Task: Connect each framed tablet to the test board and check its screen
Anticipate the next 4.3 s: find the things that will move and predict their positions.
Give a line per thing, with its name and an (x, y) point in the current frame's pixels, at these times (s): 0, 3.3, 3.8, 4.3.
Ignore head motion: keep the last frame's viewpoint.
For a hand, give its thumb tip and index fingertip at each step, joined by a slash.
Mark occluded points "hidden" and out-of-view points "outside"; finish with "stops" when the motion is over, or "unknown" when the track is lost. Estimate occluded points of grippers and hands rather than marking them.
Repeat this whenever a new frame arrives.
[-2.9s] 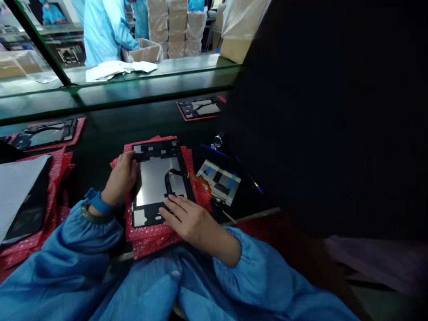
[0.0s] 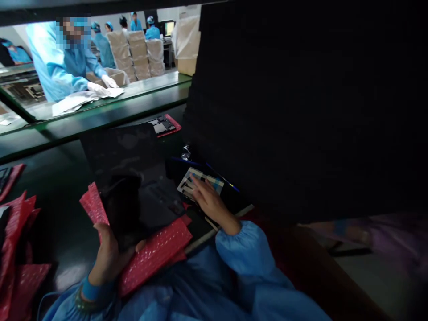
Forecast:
black framed tablet: (132, 181) hidden hidden (123, 178)
right hand: (192, 190)/(187, 177) (150, 224)/(139, 207) (190, 238)/(182, 229) (138, 271)/(134, 267)

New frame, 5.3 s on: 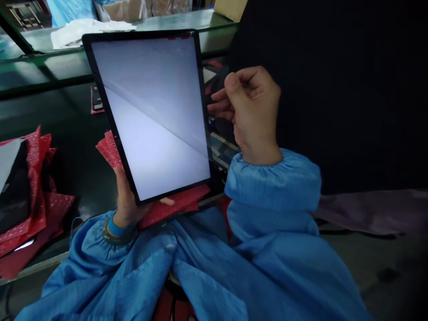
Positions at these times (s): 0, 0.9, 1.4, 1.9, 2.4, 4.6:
black framed tablet: (152, 116) (145, 106) (142, 108) (147, 105) (153, 101) (148, 129)
clear protective film: (167, 111) (166, 107) (169, 97) (176, 93) (177, 96) (148, 129)
left hand: (117, 164)/(154, 155) (123, 160)/(144, 148) (123, 157)/(135, 144) unknown
right hand: (224, 74)/(229, 84) (238, 69)/(239, 80) (251, 58)/(247, 75) (263, 64)/(259, 79) (266, 67)/(264, 81) (215, 154)/(208, 151)

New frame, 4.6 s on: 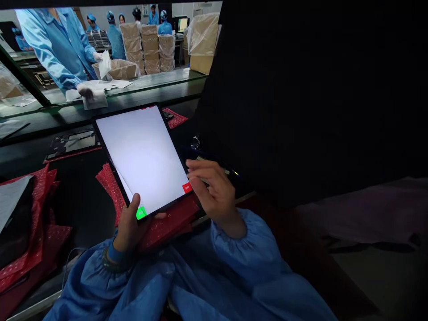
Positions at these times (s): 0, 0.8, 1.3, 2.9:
black framed tablet: (142, 160) (158, 169) (150, 161) (149, 155)
clear protective film: (142, 160) (163, 162) (154, 169) (149, 155)
left hand: (156, 208)/(143, 190) (154, 202)/(158, 192) (160, 206)/(153, 187) (158, 212)/(151, 196)
right hand: (191, 179)/(185, 177) (154, 139)/(144, 147) (177, 230)/(176, 228) (192, 198)/(198, 173)

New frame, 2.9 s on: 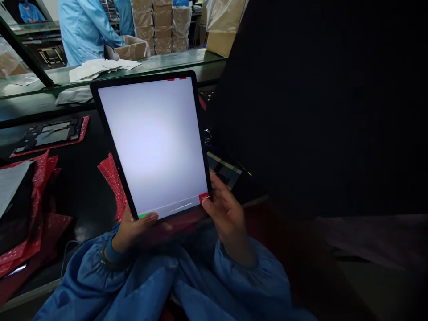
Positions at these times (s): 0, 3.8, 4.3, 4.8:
black framed tablet: (154, 147) (173, 168) stops
clear protective film: (154, 147) (174, 166) stops
left hand: (161, 212)/(154, 192) (161, 212)/(157, 213) (164, 219)/(157, 221) (163, 215)/(162, 213)
right hand: (200, 199)/(209, 172) (257, 208)/(213, 189) (253, 202)/(216, 186) (248, 201)/(216, 186)

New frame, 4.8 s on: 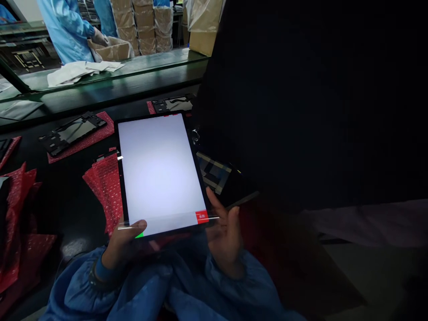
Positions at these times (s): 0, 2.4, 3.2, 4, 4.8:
black framed tablet: (162, 174) (131, 164) (163, 166) (134, 196) (139, 192)
clear protective film: (162, 172) (131, 164) (162, 167) hidden hidden
left hand: (153, 225)/(153, 222) (104, 203)/(134, 206) (147, 225)/(159, 210) (102, 199)/(97, 188) (166, 203)/(168, 199)
right hand: (237, 204)/(205, 190) (185, 177)/(186, 170) unknown

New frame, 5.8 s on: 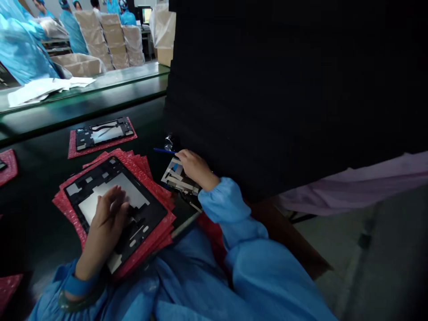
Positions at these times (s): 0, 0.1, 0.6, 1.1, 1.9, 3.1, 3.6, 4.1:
black framed tablet: (114, 210) (114, 210) (114, 210) (114, 210) (114, 210) (107, 214) (98, 112) hidden
red bubble wrap sheet: (116, 216) (116, 216) (116, 216) (116, 216) (116, 216) (111, 221) (109, 121) hidden
blue pen: (166, 152) (167, 152) (198, 195) (174, 203) (167, 150) (170, 150) stops
orange flex cable: hidden (168, 194) (168, 194) (168, 194) (168, 194) hidden (167, 180) (168, 181)
right hand: (182, 161)/(173, 160) (181, 156)/(174, 159) (164, 184)/(171, 188) (145, 199)/(155, 213) (166, 147)/(170, 135) (153, 227)/(147, 204) (172, 196)/(163, 189) (168, 194)/(163, 189)

